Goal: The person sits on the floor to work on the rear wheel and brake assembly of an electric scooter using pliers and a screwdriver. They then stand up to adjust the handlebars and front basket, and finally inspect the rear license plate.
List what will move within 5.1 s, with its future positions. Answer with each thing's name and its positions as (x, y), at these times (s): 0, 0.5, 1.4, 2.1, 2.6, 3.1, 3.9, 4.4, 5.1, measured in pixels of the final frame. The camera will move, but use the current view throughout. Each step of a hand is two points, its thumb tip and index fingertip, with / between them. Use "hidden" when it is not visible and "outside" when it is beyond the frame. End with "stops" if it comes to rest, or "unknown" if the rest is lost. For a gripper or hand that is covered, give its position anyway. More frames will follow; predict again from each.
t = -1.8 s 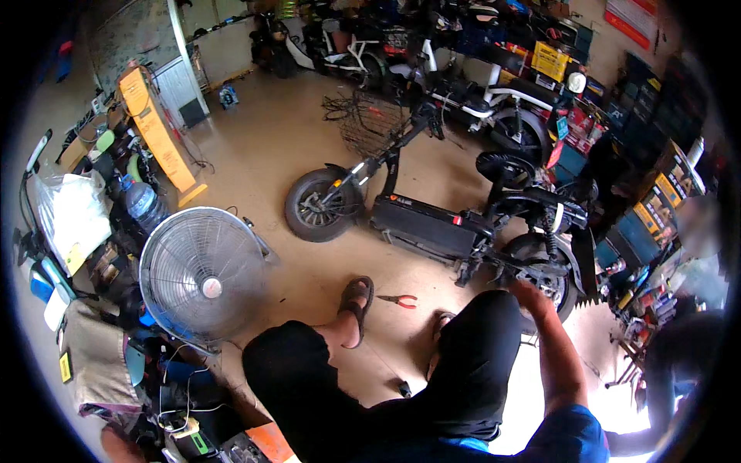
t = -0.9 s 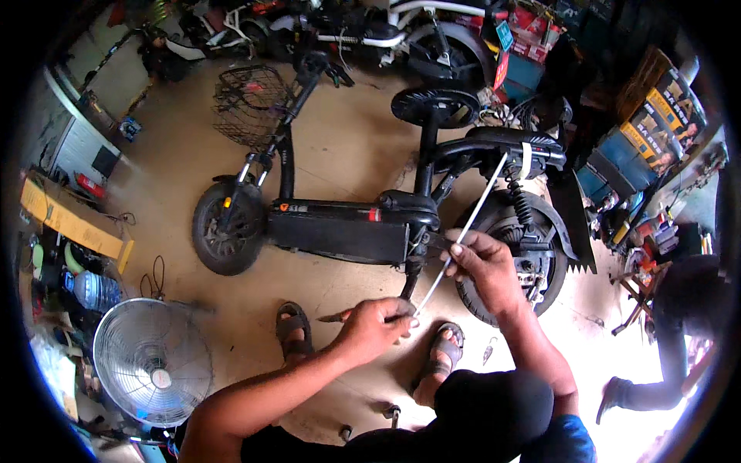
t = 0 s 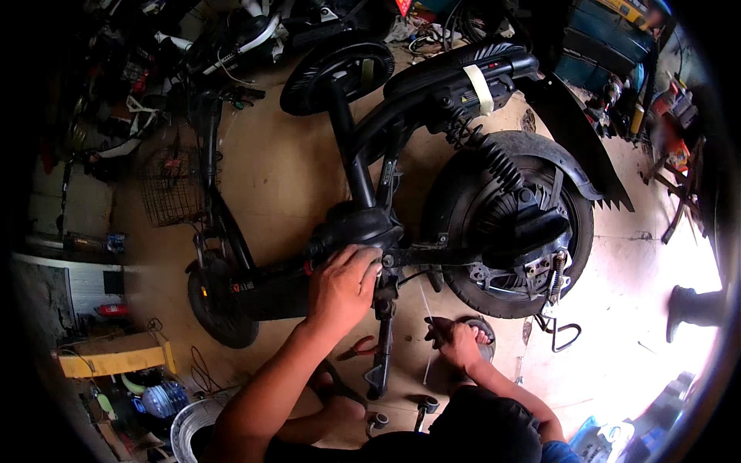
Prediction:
white zip tie: (431, 330) (419, 305) (414, 297) (410, 282) (413, 280) (413, 275) (404, 273) (398, 289) (407, 288)
left hand: (378, 266)/(378, 253) (386, 254)/(392, 236) (387, 262)/(389, 251) (400, 280)/(408, 269) (401, 271)/(411, 262) (404, 275)/(415, 266) (398, 299)/(416, 285) (394, 269)/(399, 263) (398, 273)/(402, 266)
right hand: (435, 334)/(428, 321) (417, 301)/(412, 299) (415, 311)/(419, 301) (419, 288)/(418, 281) (415, 291)/(416, 288) (414, 286)/(407, 289) (414, 302)/(409, 310) (408, 330)/(400, 334) (404, 297)/(401, 298)

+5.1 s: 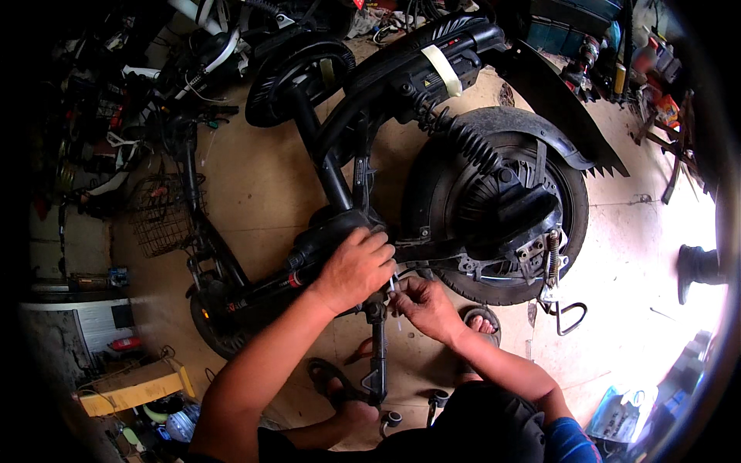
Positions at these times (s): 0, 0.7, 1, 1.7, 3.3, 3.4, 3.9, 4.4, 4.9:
black brake cable: (408, 271) (408, 271) (408, 271) (408, 271) (334, 317) (338, 317) (334, 318) (347, 310) (345, 298)
left hand: (384, 273)/(387, 265) (386, 267)/(391, 256) (392, 277)/(395, 237) (392, 276)/(393, 236) (300, 317)/(301, 319) (296, 316)/(298, 321) (293, 320)/(294, 324) (309, 316)/(314, 315) (275, 341)/(270, 346)
right hand: (394, 296)/(392, 298) (404, 311)/(407, 317) (412, 308)/(409, 317) (398, 325)/(400, 333) (403, 274)/(411, 280) (402, 274)/(409, 279) (397, 273)/(403, 280) (410, 265)/(412, 271) (451, 262)/(453, 256)

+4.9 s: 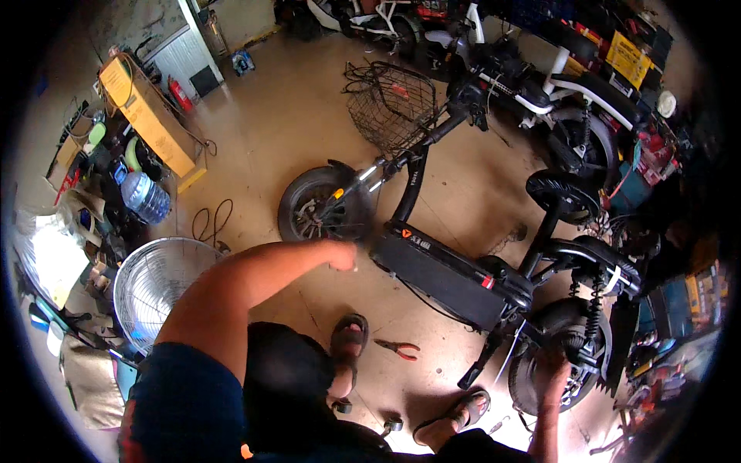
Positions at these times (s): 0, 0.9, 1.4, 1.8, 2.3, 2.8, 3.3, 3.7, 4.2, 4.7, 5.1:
black brake cable: (440, 310) (422, 302) (421, 302) (420, 302) (416, 301) (414, 302) (441, 324) (440, 326) (440, 325) (441, 322) (512, 345)
left hand: (356, 274)/(340, 269) (382, 272)/(382, 272) (385, 276)/(385, 277) (385, 283)/(384, 276) (385, 288)/(385, 280) (382, 290)/(385, 278) (378, 288)/(377, 278) (391, 305)/(395, 299) (391, 294)/(397, 290) (411, 292)/(416, 300) (410, 294)/(417, 300)
right hand: (541, 353)/(541, 352) (424, 320)/(428, 303) (429, 310)/(426, 299) (428, 309)/(427, 296) (424, 310)/(424, 298) (421, 309)/(421, 301) (408, 308)/(408, 308) (400, 309)/(402, 306) (401, 304)/(401, 300) (499, 347)/(500, 349) (523, 355)/(526, 353)

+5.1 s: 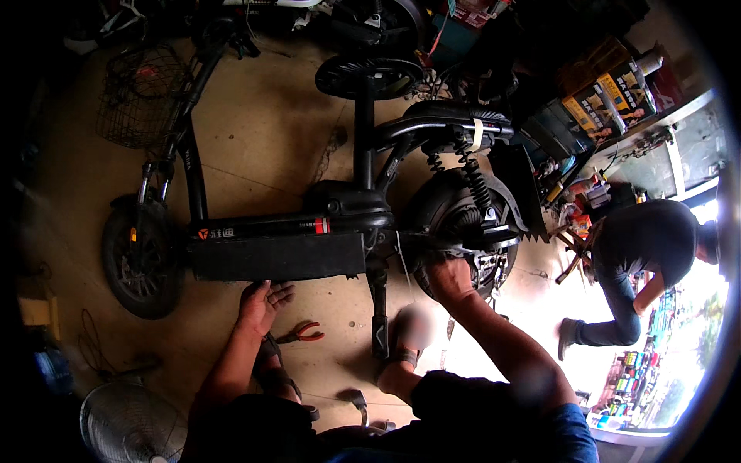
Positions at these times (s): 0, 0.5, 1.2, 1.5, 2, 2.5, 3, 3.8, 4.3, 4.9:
black brake cable: (405, 257) (408, 250) (418, 248) (419, 251) (420, 249) (417, 248) (420, 249) (420, 249) (422, 252) (416, 263)
left hand: (265, 278)/(278, 277) (293, 308)/(296, 309) (380, 243)/(404, 225) (379, 235)/(389, 222) (369, 230)/(373, 229) (377, 231)/(373, 230) (381, 241)/(372, 231) (389, 252)/(373, 230) (416, 251)/(413, 244) (422, 269)/(415, 271)
right hand: (424, 262)/(427, 257) (438, 272)/(434, 265) (453, 289)/(459, 276) (457, 292)/(457, 280) (457, 293)/(458, 278) (452, 288)/(453, 273) (419, 289)/(420, 282) (416, 290)/(406, 294) (459, 277)/(446, 280) (453, 274)/(443, 275)

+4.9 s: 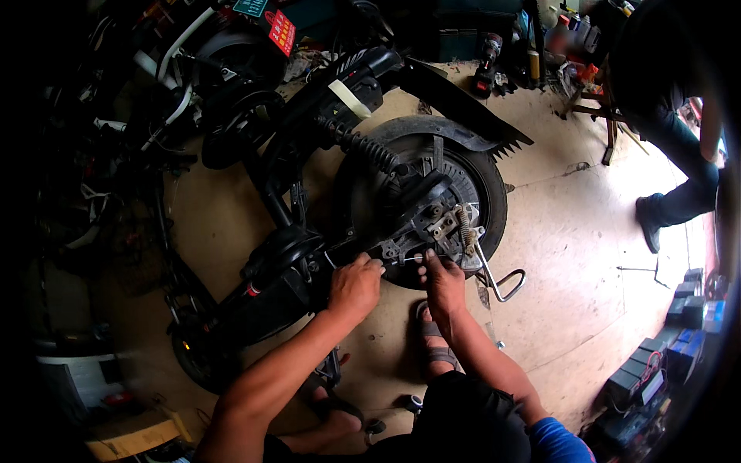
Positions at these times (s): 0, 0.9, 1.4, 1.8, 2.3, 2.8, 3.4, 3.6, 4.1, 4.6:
white zip tie: (331, 260) (331, 260) (331, 260) (331, 260) (331, 260) (344, 278) (327, 285) (324, 290) (312, 286) (309, 281)
red-handled pliers: (342, 360) (342, 360) (342, 360) (340, 360) (403, 353) (388, 319) (351, 285) stops
black brake cable: (373, 265) (377, 262) (286, 328) (286, 328) (286, 328) (286, 328) hidden hidden hidden hidden
left hand: (380, 270)/(376, 274) (384, 268)/(382, 256) (232, 337)/(246, 340) (343, 366)/(335, 359) (407, 367)/(399, 354) (368, 324)/(368, 303) (322, 288)/(325, 287) (320, 294)/(326, 296) (315, 287)/(328, 285) (307, 278)/(321, 283)
right hand: (429, 251)/(423, 257) (434, 255)/(426, 260) (419, 310)/(423, 308) (397, 353)/(394, 337) (424, 356)/(419, 350) (378, 323)/(371, 318) (348, 295)/(352, 305) (343, 291)/(349, 307) (341, 290)/(355, 303) (343, 289)/(345, 299)

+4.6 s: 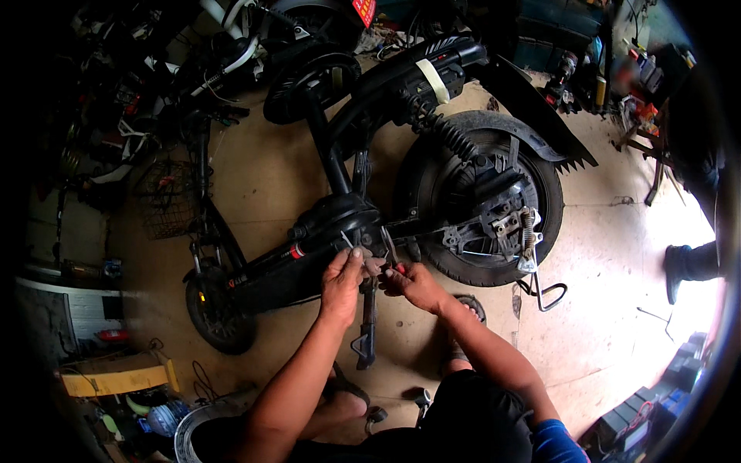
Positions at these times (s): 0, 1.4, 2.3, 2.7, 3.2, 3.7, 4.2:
white zip tie: (357, 253) (388, 249) (383, 260) (382, 259) (381, 273) (330, 340) (362, 402)
red-handled pliers: (396, 262) (419, 292) (393, 264) (395, 262) (406, 303) (523, 350) (522, 361)
left hand: (358, 251)/(370, 258) (394, 272)/(386, 263) (380, 261)/(378, 261) (379, 261)/(377, 262) (383, 269)/(382, 266) (322, 294)/(329, 291) (342, 391)/(356, 385)
right hand: (386, 270)/(385, 280) (407, 309)/(402, 299) (385, 279)/(388, 289) (386, 275)/(390, 289) (402, 317)/(410, 318) (510, 351)/(514, 354) (512, 362)/(519, 365)

